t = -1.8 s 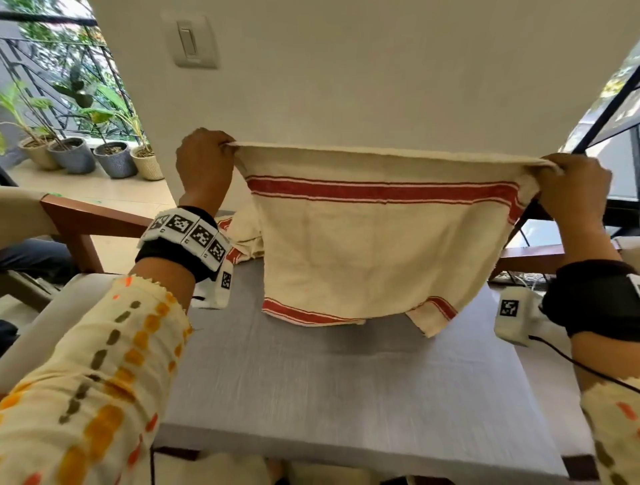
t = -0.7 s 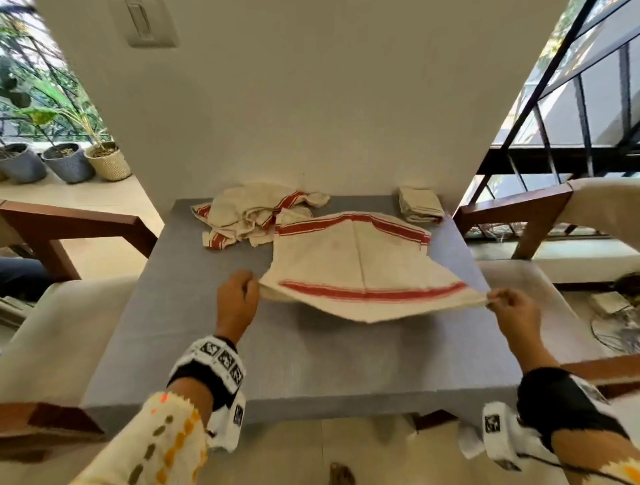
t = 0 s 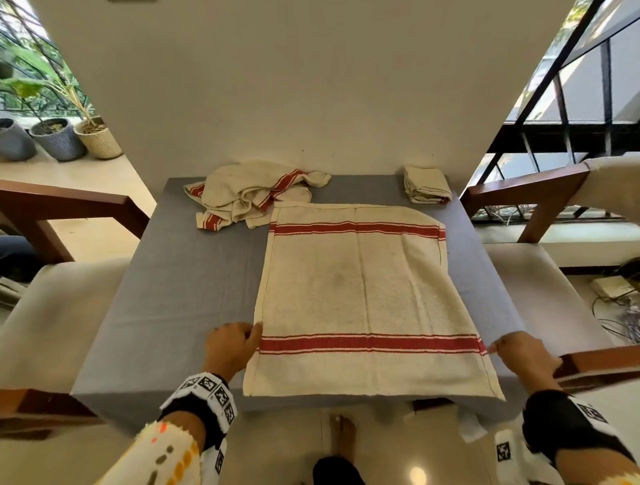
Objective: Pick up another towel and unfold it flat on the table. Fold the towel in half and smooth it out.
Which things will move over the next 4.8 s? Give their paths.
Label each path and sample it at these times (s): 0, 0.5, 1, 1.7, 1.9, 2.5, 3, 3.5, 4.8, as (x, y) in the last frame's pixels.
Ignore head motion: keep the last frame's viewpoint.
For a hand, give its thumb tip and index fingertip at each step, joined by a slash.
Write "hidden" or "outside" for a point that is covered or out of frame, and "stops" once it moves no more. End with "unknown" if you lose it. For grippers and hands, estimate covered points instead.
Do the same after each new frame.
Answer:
cream towel with red stripes: (363, 290) (364, 285) (363, 277) (363, 284) (363, 284) (363, 284) (363, 284) (363, 284) (364, 268)
left hand: (259, 322)/(249, 348) (298, 237)/(296, 228) (310, 233)/(302, 217) (324, 224)/(316, 211) (316, 223)/(301, 211) (299, 280)/(283, 265) (304, 331)/(298, 308) (281, 403)/(290, 367) (275, 221)/(273, 224)
right hand: (491, 351)/(500, 357) (447, 233)/(445, 244) (437, 211)/(442, 204) (390, 222)/(394, 209) (416, 219)/(426, 207) (426, 278)/(439, 263) (410, 335)/(417, 314) (477, 373)/(503, 359) (461, 229)/(458, 225)

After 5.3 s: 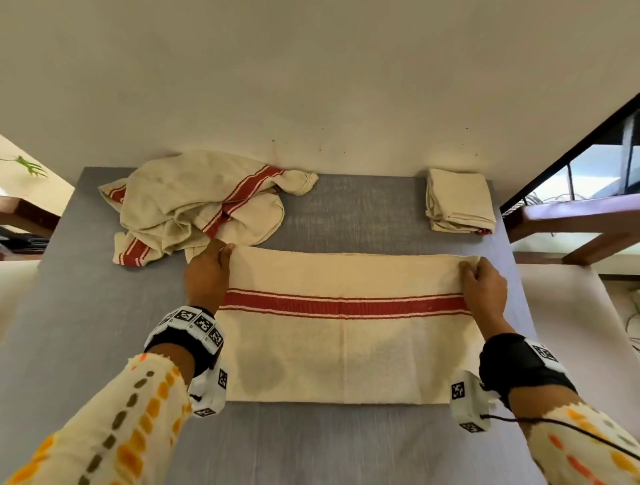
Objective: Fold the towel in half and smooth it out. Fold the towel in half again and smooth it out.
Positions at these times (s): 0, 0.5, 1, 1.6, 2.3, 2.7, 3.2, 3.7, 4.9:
cream towel with red stripes: (346, 327) (345, 324) (345, 324) (345, 324) (350, 325) (358, 325) (363, 328) (301, 327) (274, 318)
left hand: (227, 243)/(223, 249) (281, 266)/(274, 242) (253, 287)/(235, 262) (248, 323)/(241, 292) (425, 268)/(419, 268) (446, 278)/(484, 262) (437, 265)/(433, 254) (309, 257)/(310, 245) (220, 265)/(227, 248)
right hand: (469, 263)/(468, 274) (378, 273)/(389, 249) (419, 289)/(436, 262) (420, 353)/(432, 322) (474, 357)/(486, 353) (483, 346)/(478, 337) (474, 345)/(476, 342) (343, 352)/(351, 339) (196, 378)/(198, 355)

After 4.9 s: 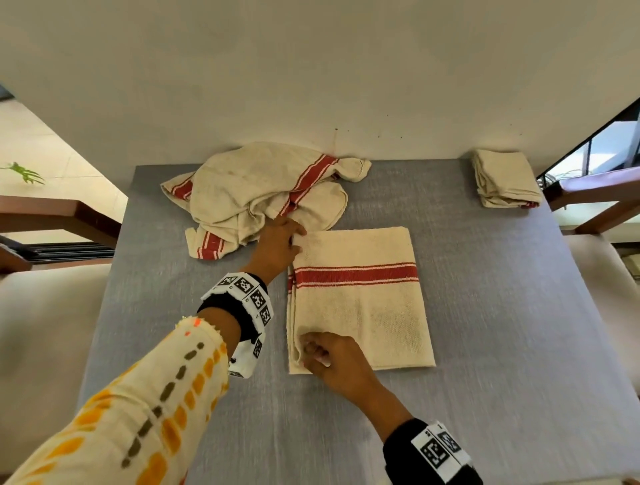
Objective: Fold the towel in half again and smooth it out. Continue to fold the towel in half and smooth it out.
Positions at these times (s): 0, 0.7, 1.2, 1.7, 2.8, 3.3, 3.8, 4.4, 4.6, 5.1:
cream towel with red stripes: (358, 298) (357, 304) (371, 333) (371, 333) (371, 333) (376, 335) (381, 325) (374, 316) stops
left hand: (300, 252)/(304, 235) (304, 291)/(296, 284) (338, 303)/(325, 273) (337, 313)/(318, 284) (301, 397)/(320, 364) (329, 389)/(326, 350) (324, 347)/(319, 353) (306, 319)/(302, 327) (294, 320)/(295, 326) (348, 322)/(341, 295)
right hand: (303, 358)/(298, 338) (395, 328)/(392, 306) (381, 314)/(384, 281) (403, 310)/(413, 280) (459, 390)/(440, 360) (459, 367)/(438, 351) (452, 326)/(444, 323) (435, 309)/(437, 308) (433, 311)/(441, 306) (359, 322)/(361, 290)

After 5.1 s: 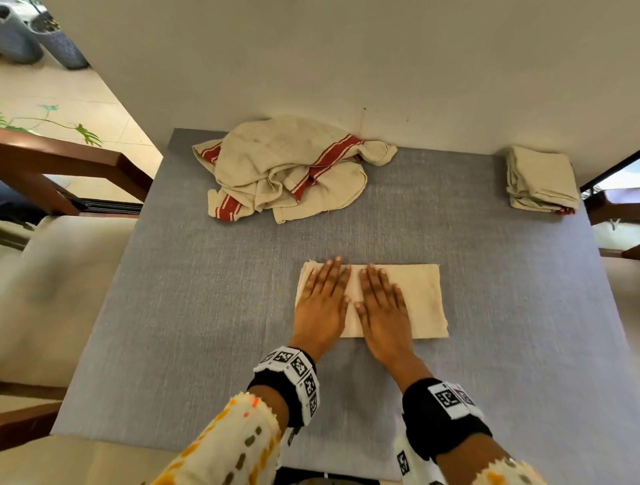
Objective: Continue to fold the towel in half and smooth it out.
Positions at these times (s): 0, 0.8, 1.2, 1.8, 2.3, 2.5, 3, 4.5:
cream towel with red stripes: (371, 300) (371, 300) (372, 300) (397, 279) (430, 243) (455, 209) (438, 307) (424, 312)
left hand: (346, 298)/(345, 272) (328, 293)/(320, 262) (341, 274)/(333, 248) (390, 257)/(385, 231) (420, 225)/(417, 200) (433, 209)/(418, 180) (417, 338)/(416, 320) (415, 285)/(399, 282)
right hand: (356, 299)/(365, 271) (397, 328)/(410, 299) (417, 319)/(436, 316) (438, 267)/(458, 243) (463, 244)/(471, 225) (493, 221)/(497, 201) (469, 340)/(475, 328) (454, 286)/(441, 274)

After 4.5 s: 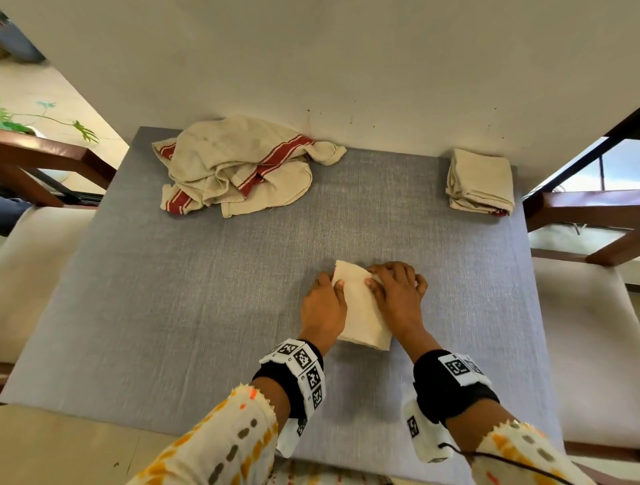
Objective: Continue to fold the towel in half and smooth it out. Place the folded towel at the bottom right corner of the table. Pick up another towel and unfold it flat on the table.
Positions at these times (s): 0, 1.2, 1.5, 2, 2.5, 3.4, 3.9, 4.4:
cream towel with red stripes: (361, 306) (367, 308) (377, 304) (443, 335) (485, 390) (471, 391) (471, 391) hidden
left hand: (338, 278)/(329, 275) (334, 294)/(328, 296) (342, 296)/(345, 299) (425, 346)/(400, 322) (491, 414)/(469, 393) (467, 393)/(464, 385) (345, 306)/(351, 299) (197, 230)/(204, 220)
right hand: (372, 280)/(370, 268) (379, 313)/(390, 310) (392, 313)/(400, 304) (492, 356)/(484, 353) (557, 430)/(543, 416) (568, 412)/(564, 393) (478, 319)/(470, 308) (326, 221)/(324, 215)

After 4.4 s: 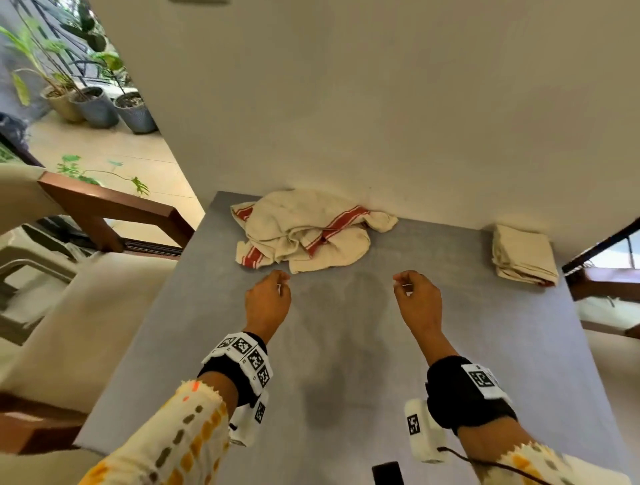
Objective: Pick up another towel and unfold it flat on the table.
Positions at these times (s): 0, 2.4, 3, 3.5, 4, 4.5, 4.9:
cream towel with red stripes: (305, 226) hidden (386, 250) (362, 298) (375, 331) (407, 324) (401, 281)

